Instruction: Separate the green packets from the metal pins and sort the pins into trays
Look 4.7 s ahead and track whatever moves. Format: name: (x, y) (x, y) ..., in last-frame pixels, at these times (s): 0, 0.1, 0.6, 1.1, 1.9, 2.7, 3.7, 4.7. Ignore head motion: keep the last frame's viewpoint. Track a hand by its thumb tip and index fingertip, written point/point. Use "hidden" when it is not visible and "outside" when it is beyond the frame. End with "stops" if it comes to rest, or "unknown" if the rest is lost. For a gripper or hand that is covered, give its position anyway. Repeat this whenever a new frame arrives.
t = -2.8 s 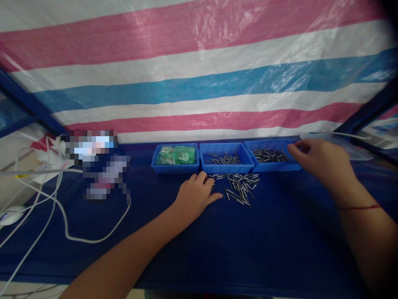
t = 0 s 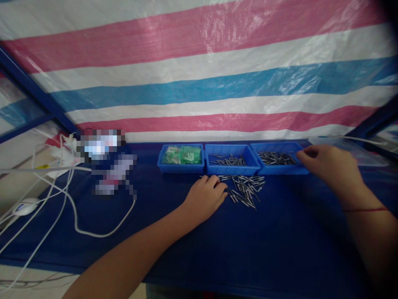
left hand: (227, 194)/(226, 190) (226, 194)/(228, 189) (234, 202)/(227, 196) (231, 195)/(227, 194) (226, 182)/(225, 180) (228, 183)/(227, 179) (236, 201)/(235, 201) (229, 187)/(231, 187)
right hand: (297, 154)/(300, 156) (295, 154)/(300, 157) (270, 157)/(271, 159) (242, 188)/(240, 190) (233, 188)/(231, 188) (238, 179)/(235, 179) (267, 156)/(266, 157) (237, 183)/(233, 184)

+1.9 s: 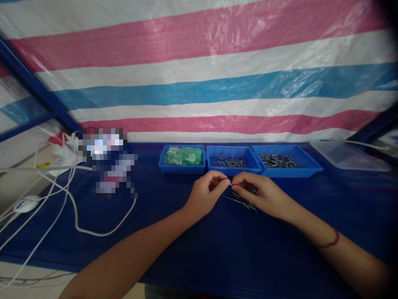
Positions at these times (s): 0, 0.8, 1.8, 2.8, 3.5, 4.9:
left hand: (228, 183)/(227, 182) (229, 184)/(228, 180) (238, 202)/(236, 202) (231, 188)/(232, 189) (228, 182)/(229, 184) (214, 211)/(204, 197)
right hand: (235, 189)/(232, 190) (240, 181)/(237, 181) (270, 159)/(268, 159) (239, 185)/(235, 186) (235, 187)/(233, 193) (291, 153)/(291, 157)

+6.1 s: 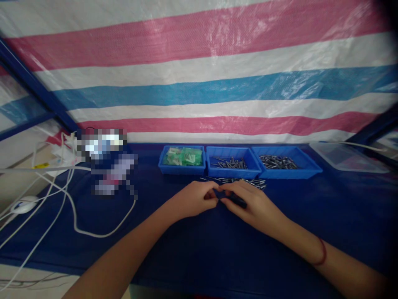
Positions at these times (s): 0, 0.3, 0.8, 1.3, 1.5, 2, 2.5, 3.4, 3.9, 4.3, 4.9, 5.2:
thin metal pin: hidden (225, 191) (231, 188) (227, 186) (251, 159) hidden hidden hidden hidden hidden hidden hidden
left hand: (218, 202)/(224, 196) (227, 193)/(230, 181) (233, 195)/(234, 196) (231, 191)/(228, 188) (229, 190)/(229, 182) (219, 189)/(223, 184) (217, 186)/(220, 180) (215, 189)/(221, 182) (215, 190)/(219, 183) (223, 191)/(225, 186) (247, 219)/(246, 215) (238, 206)/(236, 204)
right hand: (226, 201)/(220, 192) (232, 195)/(224, 194) (234, 189)/(234, 186) (240, 189)/(235, 188) (265, 164)/(260, 166) (290, 152)/(292, 156) (254, 198)/(251, 184) (260, 193)/(255, 192) (260, 192)/(257, 189) (259, 195)/(257, 193) (256, 213)/(258, 217) (245, 206)/(248, 210)

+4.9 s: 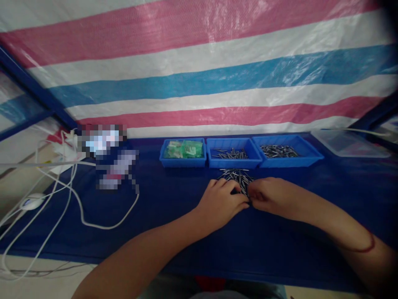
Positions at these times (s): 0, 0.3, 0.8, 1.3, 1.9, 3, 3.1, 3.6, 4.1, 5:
thin metal pin: hidden hidden hidden hidden hidden (229, 194) (229, 194) (230, 183) (233, 175) (237, 173)
left hand: (248, 206)/(246, 203) (238, 194)/(236, 192) (239, 193)/(236, 185) (238, 185)/(237, 189) (237, 182)/(234, 185) (225, 197)/(224, 191) (224, 195)/(222, 194) (226, 184)/(224, 185) (229, 177)/(228, 176) (229, 176)/(229, 174)
right hand: (256, 200)/(258, 204) (245, 194)/(249, 198) (240, 182)/(242, 186) (235, 179)/(237, 180) (238, 178)/(238, 180) (296, 138)/(299, 139) (289, 141)/(292, 141) (236, 186)/(234, 187) (237, 181)/(232, 179) (238, 177)/(239, 176)

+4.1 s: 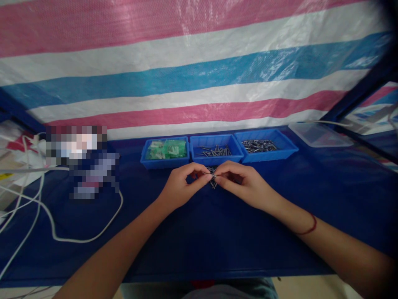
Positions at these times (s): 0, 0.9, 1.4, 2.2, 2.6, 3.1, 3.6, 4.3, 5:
thin metal pin: hidden hidden hidden (211, 177) (208, 174) (217, 174) (216, 176) (253, 135) hidden
left hand: (210, 178)/(210, 176) (210, 177)/(210, 174) (204, 185)/(206, 180) (209, 174)/(210, 179) (205, 171)/(207, 173) (215, 180)/(216, 180) (216, 183)/(217, 182) (212, 186)/(214, 184) (214, 190)/(211, 187)
right hand: (217, 181)/(213, 179) (218, 177)/(219, 176) (283, 127)/(280, 130) (218, 180)/(212, 183) (214, 185)/(212, 188) (222, 173)/(222, 176) (220, 177)/(218, 177) (259, 140)/(259, 142) (217, 186)/(214, 190)

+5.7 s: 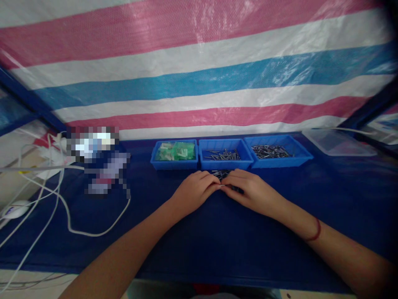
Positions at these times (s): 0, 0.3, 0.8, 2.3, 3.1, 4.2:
left hand: (221, 187)/(220, 188) (220, 179)/(220, 176) (221, 180)/(221, 181) (224, 194)/(229, 188) (219, 187)/(220, 185) (218, 180)/(219, 181)
right hand: (224, 189)/(221, 192) (223, 187)/(224, 193) (223, 185)/(220, 188) (275, 139)/(271, 138) (235, 172)/(230, 174) (224, 180)/(221, 181)

